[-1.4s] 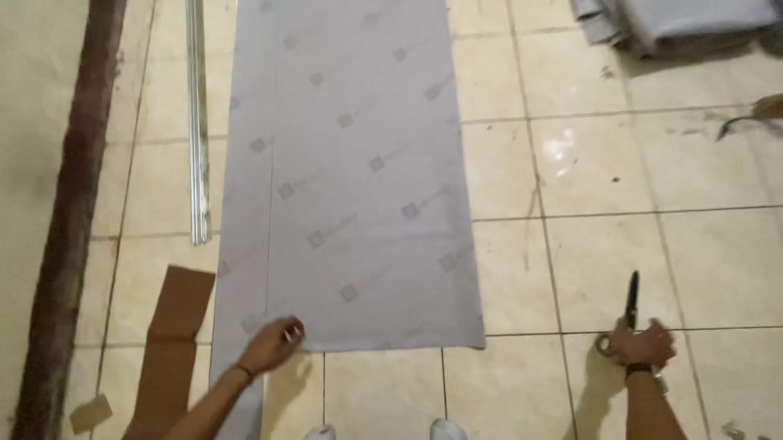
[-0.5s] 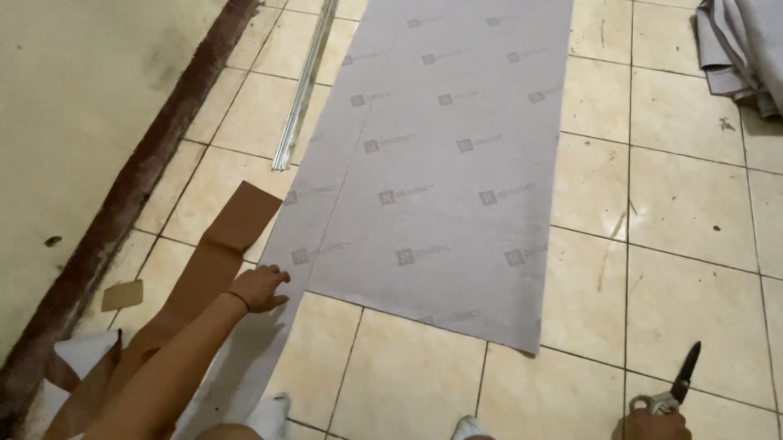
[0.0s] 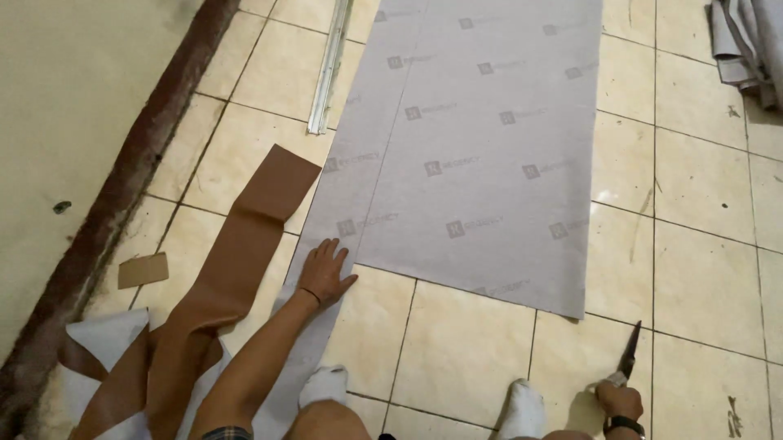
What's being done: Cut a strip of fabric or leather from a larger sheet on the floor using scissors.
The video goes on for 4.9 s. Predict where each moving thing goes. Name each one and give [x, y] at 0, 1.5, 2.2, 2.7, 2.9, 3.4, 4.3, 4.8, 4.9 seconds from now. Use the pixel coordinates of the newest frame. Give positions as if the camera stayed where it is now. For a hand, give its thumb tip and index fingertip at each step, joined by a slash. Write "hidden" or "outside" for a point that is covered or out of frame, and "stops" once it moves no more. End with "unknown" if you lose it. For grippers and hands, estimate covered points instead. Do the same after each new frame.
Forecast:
large scissors with dark blades: [624, 367] [342, 300] [338, 290] [338, 289] [338, 290] [342, 285] [347, 267] [352, 260] [351, 261]
left hand: [353, 280]/[343, 252] [339, 265]/[335, 261] [338, 243]/[338, 217] stops
right hand: [602, 384]/[613, 397] [333, 316]/[334, 331] [323, 303]/[324, 322] [317, 304]/[322, 322] [318, 304]/[322, 323] [321, 298]/[328, 322] [330, 277]/[338, 302] [333, 271]/[343, 296] [334, 271]/[342, 296]

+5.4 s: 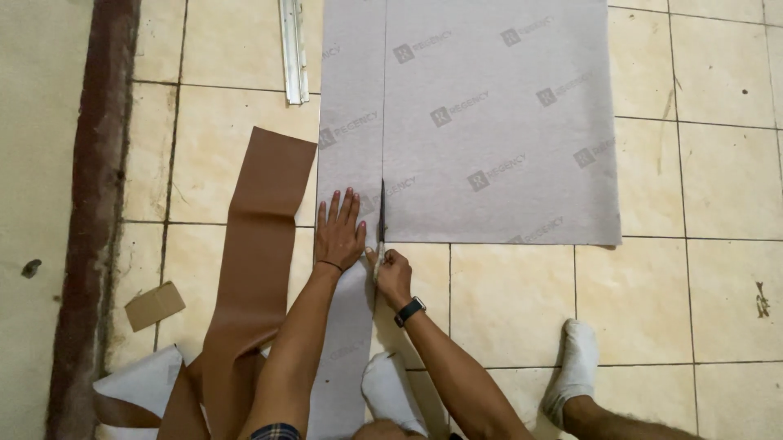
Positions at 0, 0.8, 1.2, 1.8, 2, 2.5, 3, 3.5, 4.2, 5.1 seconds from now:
large scissors with dark blades: [382, 232] [382, 212] [382, 203] [382, 193] [382, 185] [381, 174] [381, 164] [382, 150] [381, 131] [383, 111]
right hand: [367, 249]/[384, 271] [366, 227]/[380, 252] [367, 217]/[380, 242] [368, 208]/[381, 230] [368, 196]/[380, 222] [367, 185]/[378, 210] [368, 175]/[380, 199] [368, 162]/[379, 187] [367, 141]/[377, 165] [369, 120]/[381, 144]

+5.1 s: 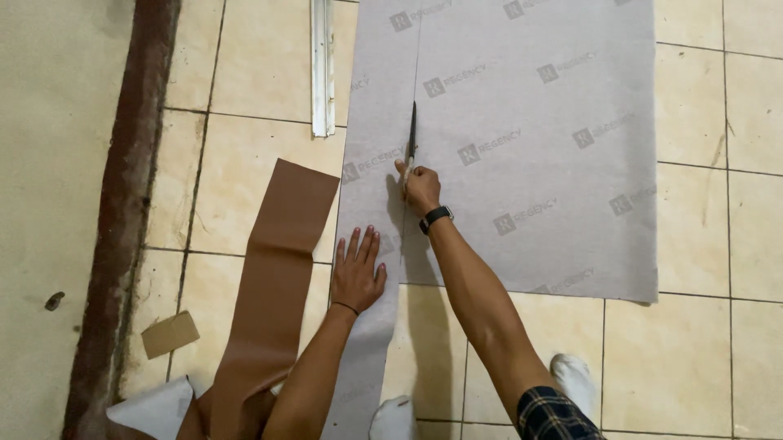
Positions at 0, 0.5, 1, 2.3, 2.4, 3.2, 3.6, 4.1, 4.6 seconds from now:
large scissors with dark blades: [411, 150] [412, 136] [414, 120] [417, 88] [416, 87] [419, 68] [419, 62] [421, 51] [419, 46]
right hand: [396, 160]/[407, 184] [397, 144]/[408, 171] [400, 128]/[410, 157] [401, 95]/[410, 121] [401, 97]/[411, 121] [404, 75]/[413, 100] [404, 70]/[414, 93] [404, 59]/[412, 85] [405, 49]/[413, 77]

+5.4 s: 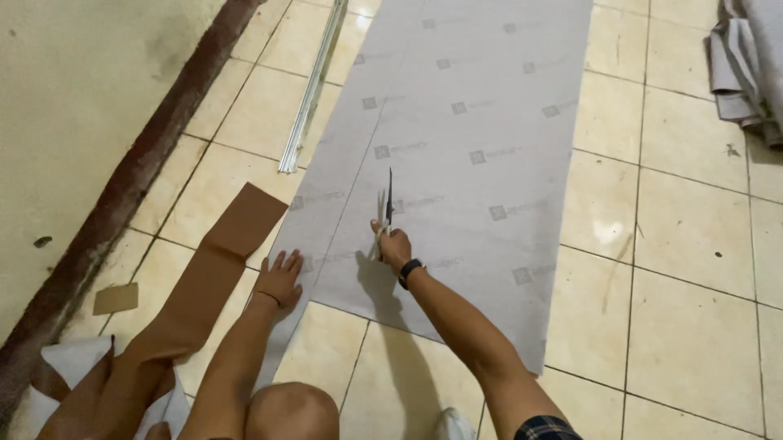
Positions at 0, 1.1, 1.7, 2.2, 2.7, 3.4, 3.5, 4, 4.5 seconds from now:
large scissors with dark blades: [387, 215] [377, 174] [380, 127] [365, 112] [374, 108] [378, 97] [378, 97] [378, 98] [379, 89]
left hand: [300, 282]/[300, 253] [291, 224]/[293, 213] [326, 142]/[332, 131] [348, 106]/[351, 89] [374, 90]/[374, 74] stops
right hand: [372, 220]/[382, 243] [364, 179]/[370, 202] [369, 130]/[375, 156] [358, 115]/[360, 138] [363, 113]/[366, 133] [364, 102]/[370, 122] [364, 102]/[371, 123] [364, 103]/[371, 124] [367, 94]/[370, 113]

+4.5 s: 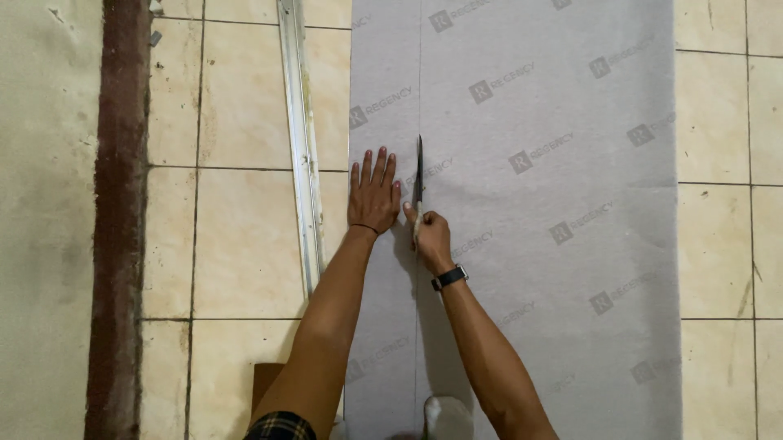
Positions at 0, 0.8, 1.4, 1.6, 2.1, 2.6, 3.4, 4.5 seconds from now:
large scissors with dark blades: [418, 191] [419, 176] [420, 146] [420, 143] [419, 128] [420, 115] [420, 82] [421, 52]
right hand: [405, 205]/[415, 232] [406, 189]/[419, 214] [408, 155]/[418, 185] [404, 156]/[417, 181] [406, 138]/[418, 163] [408, 121]/[420, 150] [407, 94]/[420, 125] [406, 66]/[420, 93]

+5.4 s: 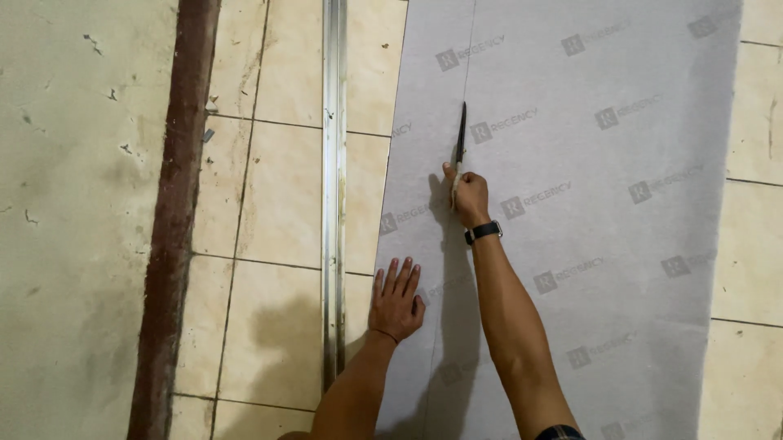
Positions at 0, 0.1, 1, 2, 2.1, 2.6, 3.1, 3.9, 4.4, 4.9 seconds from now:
large scissors with dark blades: [459, 154] [462, 145] [467, 113] [468, 86] [467, 87] [470, 76] [470, 64] [427, 235] [496, 196] [484, 75]
right hand: [445, 164]/[455, 188] [449, 156]/[457, 183] [454, 119]/[461, 145] [454, 93]/[462, 116] [452, 97]/[461, 121] [457, 81]/[466, 103] [457, 73]/[465, 98] [414, 257]/[431, 274] [477, 212]/[488, 236] [471, 82]/[480, 111]

